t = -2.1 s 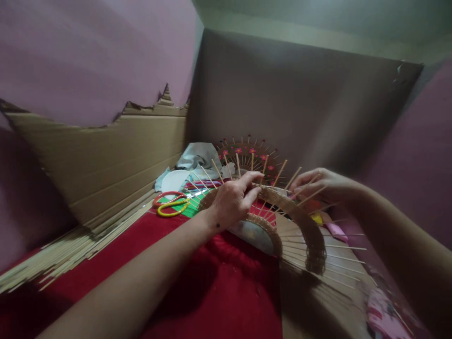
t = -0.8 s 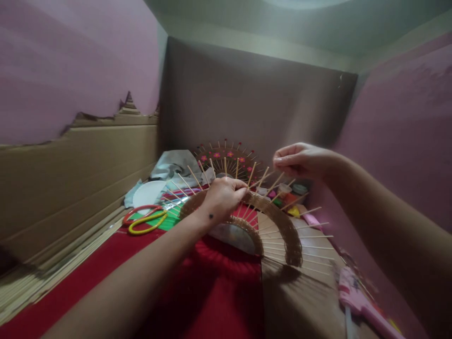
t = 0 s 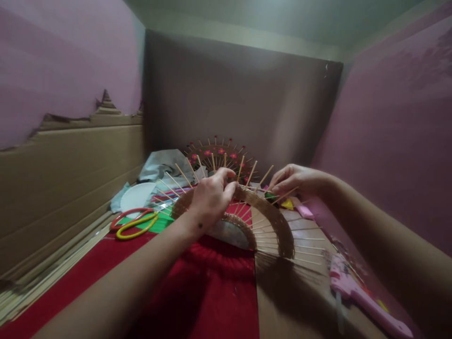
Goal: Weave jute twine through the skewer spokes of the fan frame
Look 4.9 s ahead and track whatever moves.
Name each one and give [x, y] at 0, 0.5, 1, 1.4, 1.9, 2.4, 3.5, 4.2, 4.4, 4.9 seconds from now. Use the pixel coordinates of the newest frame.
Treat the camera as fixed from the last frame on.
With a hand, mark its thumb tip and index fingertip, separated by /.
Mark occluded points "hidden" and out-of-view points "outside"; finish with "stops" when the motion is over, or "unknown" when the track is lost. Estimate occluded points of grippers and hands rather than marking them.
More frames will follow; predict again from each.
woven skewer fan frame: [233, 211] [235, 211] [235, 212] [236, 212] [237, 212] [237, 211] [248, 211] [247, 214] [245, 213] [247, 209]
jute twine strand: [260, 190] [261, 191] [272, 171] [273, 185] [276, 176] [268, 203] [288, 191] [293, 195] [289, 203] [278, 208]
left hand: [237, 185]/[238, 179] [248, 186]/[245, 199] [247, 187]/[244, 198] [247, 188]/[245, 197] [247, 188]/[245, 197] [247, 187]/[245, 196] [263, 196]/[258, 203] [262, 197]/[257, 205] [260, 194]/[253, 204] [256, 187]/[249, 196]
right hand: [275, 194]/[270, 192] [274, 192]/[271, 192] [286, 162]/[289, 164] [291, 179]/[296, 181] [290, 170]/[295, 172] [277, 212]/[278, 213] [299, 191]/[300, 192] [304, 200]/[306, 201] [305, 210]/[299, 207] [288, 212]/[282, 210]

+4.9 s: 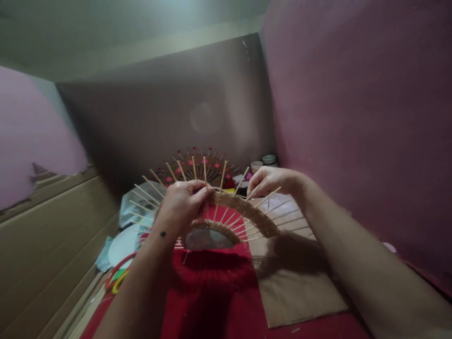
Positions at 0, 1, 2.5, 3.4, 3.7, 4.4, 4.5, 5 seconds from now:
woven skewer fan frame: [213, 213] [207, 216] [201, 210] [200, 214] [200, 216] [201, 214] [197, 209] [186, 204]
jute twine strand: [244, 197] [247, 208] [253, 188] [248, 208] [250, 210] [250, 206] [248, 202] [255, 182]
left hand: [212, 189]/[213, 199] [215, 198]/[216, 203] [226, 197]/[228, 205] [227, 201]/[229, 206] [231, 202]/[232, 201] [242, 208]/[241, 215] [236, 199]/[236, 206] [224, 188]/[224, 195]
right hand: [254, 197]/[250, 197] [254, 211]/[247, 210] [267, 183]/[268, 183] [253, 214]/[249, 214] [255, 217]/[252, 219] [253, 212]/[250, 212] [253, 204]/[250, 205] [266, 180]/[268, 179]

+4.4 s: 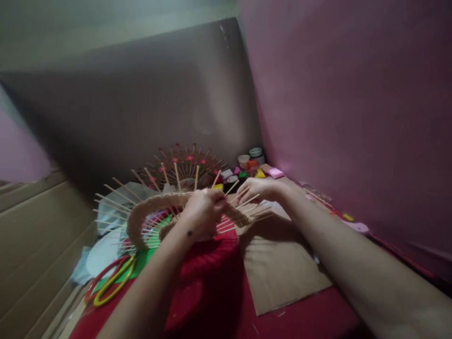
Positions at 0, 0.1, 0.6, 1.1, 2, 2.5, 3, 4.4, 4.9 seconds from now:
woven skewer fan frame: [185, 213] [179, 208] [166, 204] [162, 204] [150, 202] [153, 200] [149, 204] [151, 198] [149, 197]
jute twine strand: [237, 201] [234, 196] [239, 176] [239, 179] [228, 217] [226, 215] [226, 213] [236, 205] [237, 185]
left hand: [227, 203]/[227, 210] [221, 195]/[221, 201] [207, 184]/[207, 191] [205, 184]/[205, 193] [191, 178]/[191, 186] [193, 176]/[193, 176] [215, 188]/[214, 183] [212, 190]/[210, 194] [210, 187]/[209, 194]
right hand: [240, 207]/[237, 207] [239, 199]/[236, 199] [249, 173]/[252, 172] [250, 174]/[253, 173] [224, 193]/[221, 193] [221, 190]/[220, 196] [221, 189]/[221, 198] [239, 188]/[239, 188] [245, 179]/[247, 180]

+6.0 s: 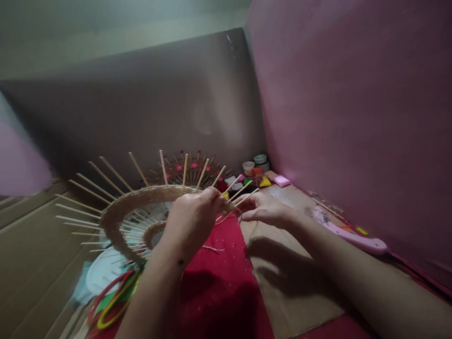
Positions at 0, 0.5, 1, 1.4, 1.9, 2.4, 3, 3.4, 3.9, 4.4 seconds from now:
woven skewer fan frame: [161, 213] [159, 211] [156, 215] [162, 211] [185, 217] [191, 209] [180, 201] stops
jute twine strand: [239, 220] [237, 245] [233, 246] [230, 246] [237, 246] stops
left hand: [221, 200]/[217, 205] [219, 200]/[216, 206] [221, 199]/[216, 204] [227, 200]/[230, 191] [220, 243]/[227, 251] [204, 241]/[203, 242] [193, 241]/[192, 241] [191, 239]/[190, 241] [189, 240]/[187, 241] unknown
right hand: [243, 221]/[234, 215] [240, 215]/[227, 207] [227, 206]/[221, 205] [231, 203]/[239, 210] [242, 204]/[255, 210] [253, 193]/[264, 197] [249, 192]/[259, 200] [247, 193]/[257, 201] [243, 197]/[253, 203] [243, 198]/[252, 207]

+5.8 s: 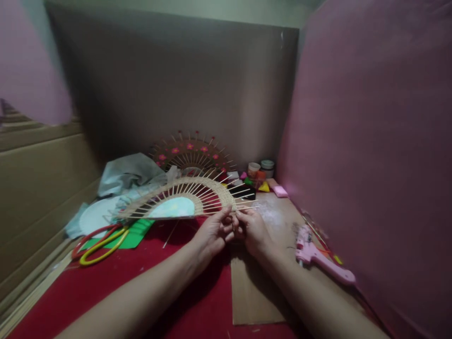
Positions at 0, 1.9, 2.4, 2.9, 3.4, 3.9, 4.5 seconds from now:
woven skewer fan frame: [184, 191] hidden [185, 195] [190, 197] [189, 200] [186, 201] [186, 202]
jute twine strand: [235, 215] [244, 232] [239, 233] [237, 243] [234, 229] [239, 222] [242, 229]
right hand: [234, 212]/[238, 220] [252, 216]/[257, 218] [245, 216]/[250, 220] [231, 218]/[236, 225] [233, 219]/[235, 225] [245, 216]/[251, 220] [247, 212]/[252, 217]

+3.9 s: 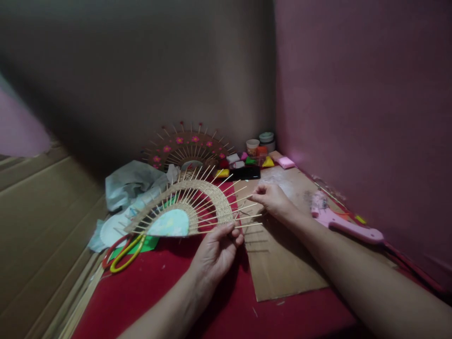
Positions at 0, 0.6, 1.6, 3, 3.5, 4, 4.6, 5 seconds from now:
woven skewer fan frame: [182, 198] [180, 199] [177, 204] [166, 211] [171, 212] [173, 212] [179, 212] [174, 216]
jute twine strand: [246, 204] [250, 210] [240, 210] [231, 206] [235, 211] hidden hidden hidden
left hand: [235, 226]/[231, 225] [236, 230]/[233, 229] [232, 235]/[231, 236] [232, 249]/[235, 255] [234, 250]/[234, 252] [238, 250]/[238, 253] [233, 283]/[242, 284] [202, 228]/[204, 213]
right hand: [249, 197]/[255, 200] [249, 194]/[256, 197] [240, 202]/[246, 208] [223, 198]/[231, 203] [232, 214]/[232, 210] [226, 205]/[223, 208] [228, 209]/[224, 212] unknown

